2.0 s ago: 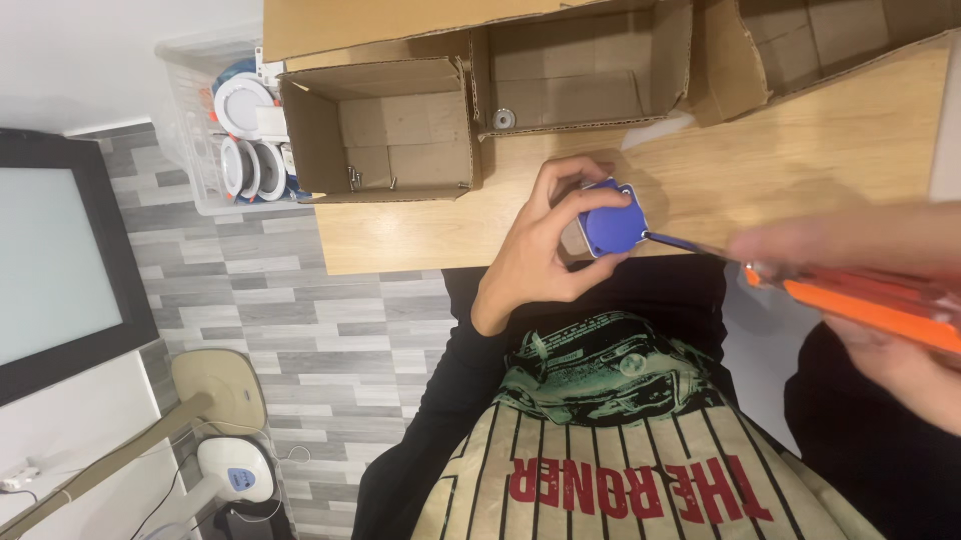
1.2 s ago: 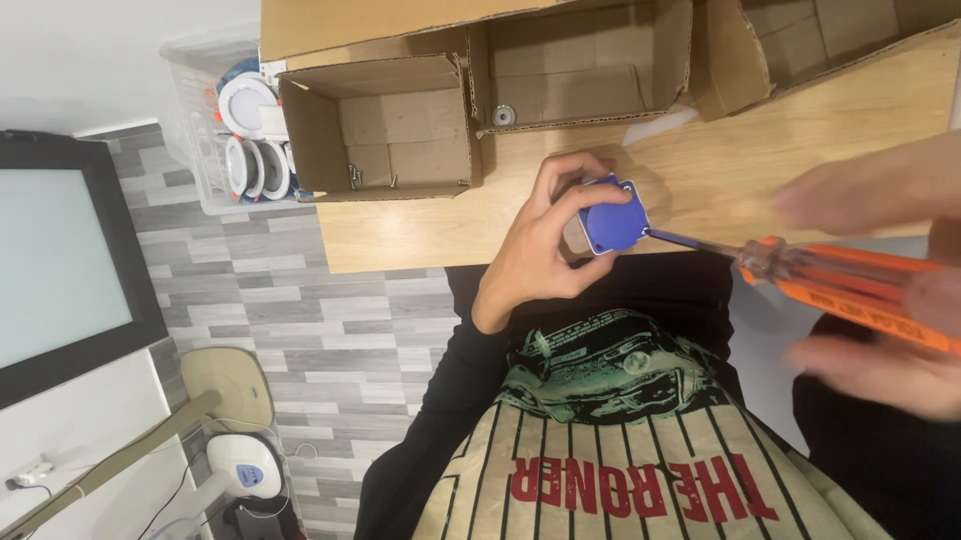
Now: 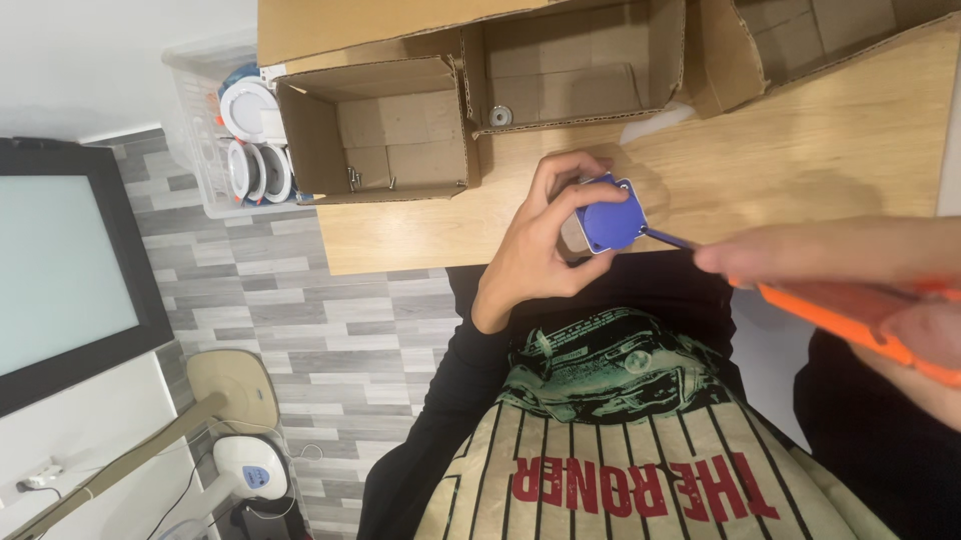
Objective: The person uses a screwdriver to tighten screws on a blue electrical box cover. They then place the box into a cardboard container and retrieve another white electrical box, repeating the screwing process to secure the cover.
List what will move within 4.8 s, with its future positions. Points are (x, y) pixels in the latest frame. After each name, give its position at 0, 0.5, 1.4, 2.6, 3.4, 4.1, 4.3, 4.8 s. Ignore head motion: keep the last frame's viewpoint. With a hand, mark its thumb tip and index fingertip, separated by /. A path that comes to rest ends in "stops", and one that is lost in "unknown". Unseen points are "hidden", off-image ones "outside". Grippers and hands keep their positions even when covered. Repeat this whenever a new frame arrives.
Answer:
orange-handled screwdriver: (773, 280) (779, 248) (768, 270) (771, 264) (758, 256) (763, 287) (758, 264) (762, 280)
right hand: (885, 296)/(721, 254) (778, 229)/(766, 217) (734, 332)/(764, 274) (719, 321)/(870, 262) (743, 334)/(756, 216) (825, 310)/(728, 269) (775, 309)/(737, 258) (809, 291)/(716, 261)

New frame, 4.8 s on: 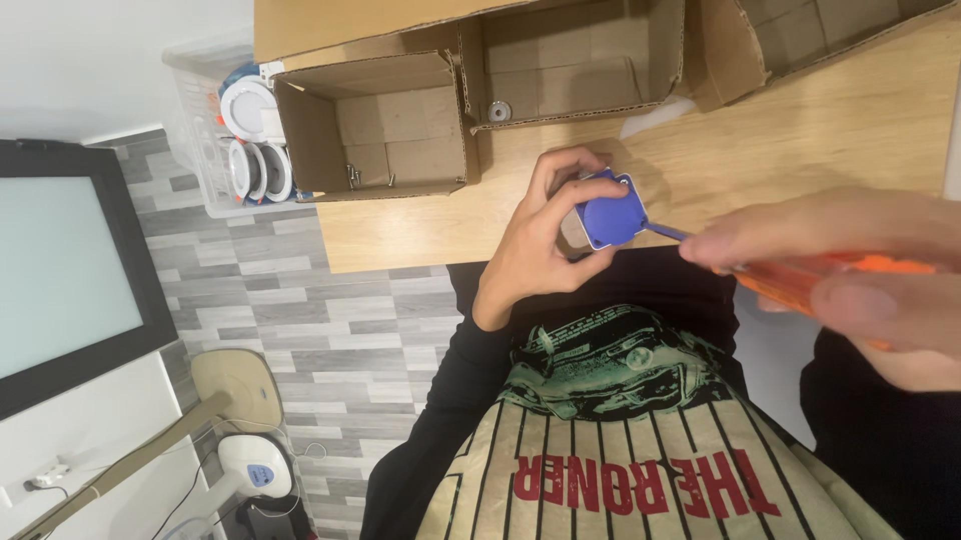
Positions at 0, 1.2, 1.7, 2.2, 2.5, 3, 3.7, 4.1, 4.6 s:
orange-handled screwdriver: (766, 274) (790, 253) (703, 226) (648, 208) (507, 158) (674, 141) (803, 262) (795, 304) (803, 287)
electrical box with blue cover: (610, 213) (613, 204) (619, 210) (648, 230) (637, 230) (601, 212) (612, 213) stops
small silver screw: (392, 179) (392, 179) (392, 179) (392, 179) (392, 179) (436, 143) (553, 247) (561, 296) (574, 286)
left hand: (616, 243)/(621, 191) (623, 242)/(622, 183) (633, 238)/(621, 184) (634, 256)/(633, 209) (626, 253)/(630, 212) (618, 265)/(580, 187) (527, 325)/(491, 291) (551, 348)/(550, 348) (566, 333)/(563, 337)
right hand: (813, 284)/(719, 255) (868, 319)/(812, 250) unknown

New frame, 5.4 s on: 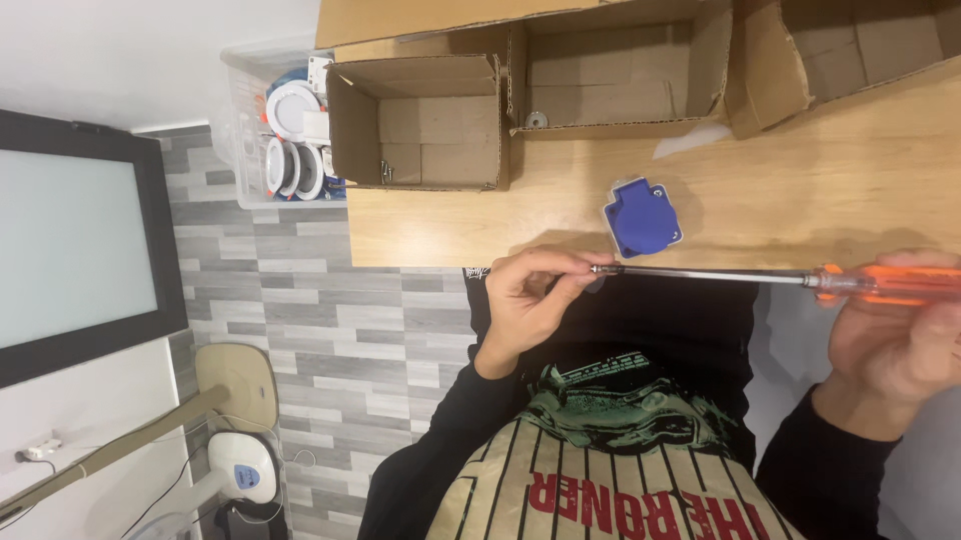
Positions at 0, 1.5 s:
orange-handled screwdriver: (823, 282) (893, 268)
small silver screw: (598, 270) (681, 249)
left hand: (593, 276)/(589, 270) (664, 281)/(639, 197)
right hand: (951, 308)/(911, 266) outside/(939, 234)

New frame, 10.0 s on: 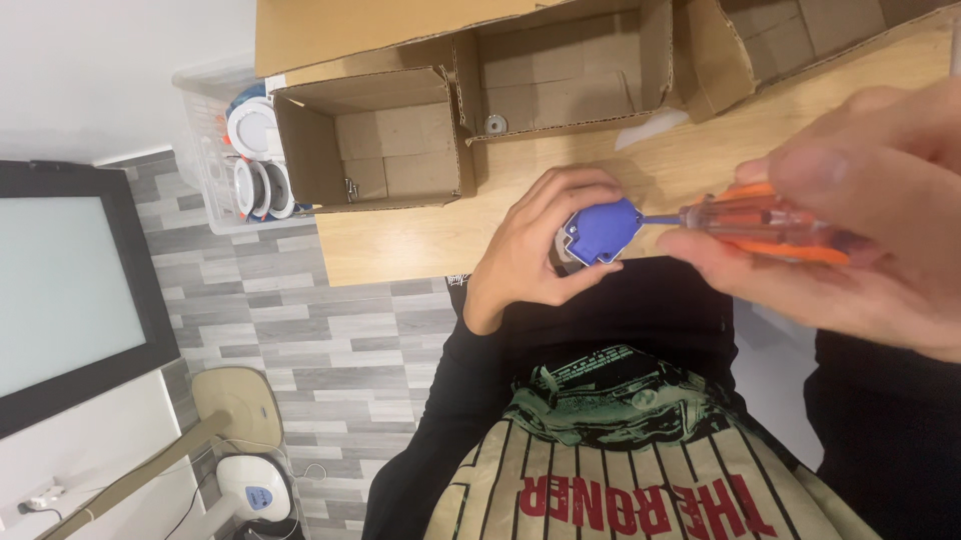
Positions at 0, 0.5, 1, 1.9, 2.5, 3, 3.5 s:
orange-handled screwdriver: (728, 220) (719, 192) (716, 181) (467, 183) (545, 168) (657, 191) (774, 215)
electrical box with blue cover: (601, 233) (594, 230) (597, 253) (617, 274) (597, 242) (586, 232) (586, 232)
small silver screw: hidden hidden hidden (340, 180) (381, 182) (463, 204) (546, 226)
left hand: (627, 268)/(620, 197) (625, 262)/(615, 193) (633, 293)/(629, 224) (613, 241)/(618, 229) (631, 288)/(607, 198) (553, 299)/(527, 239) (542, 264)/(517, 219)

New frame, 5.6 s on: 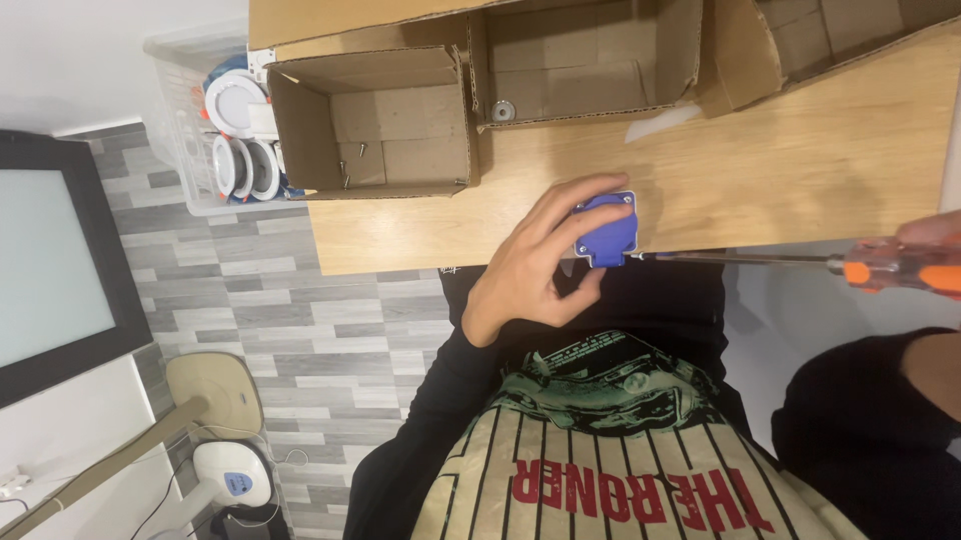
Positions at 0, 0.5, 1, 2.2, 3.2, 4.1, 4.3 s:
orange-handled screwdriver: hidden (810, 258) (781, 257) (768, 280) (754, 291) (751, 277) (756, 282)

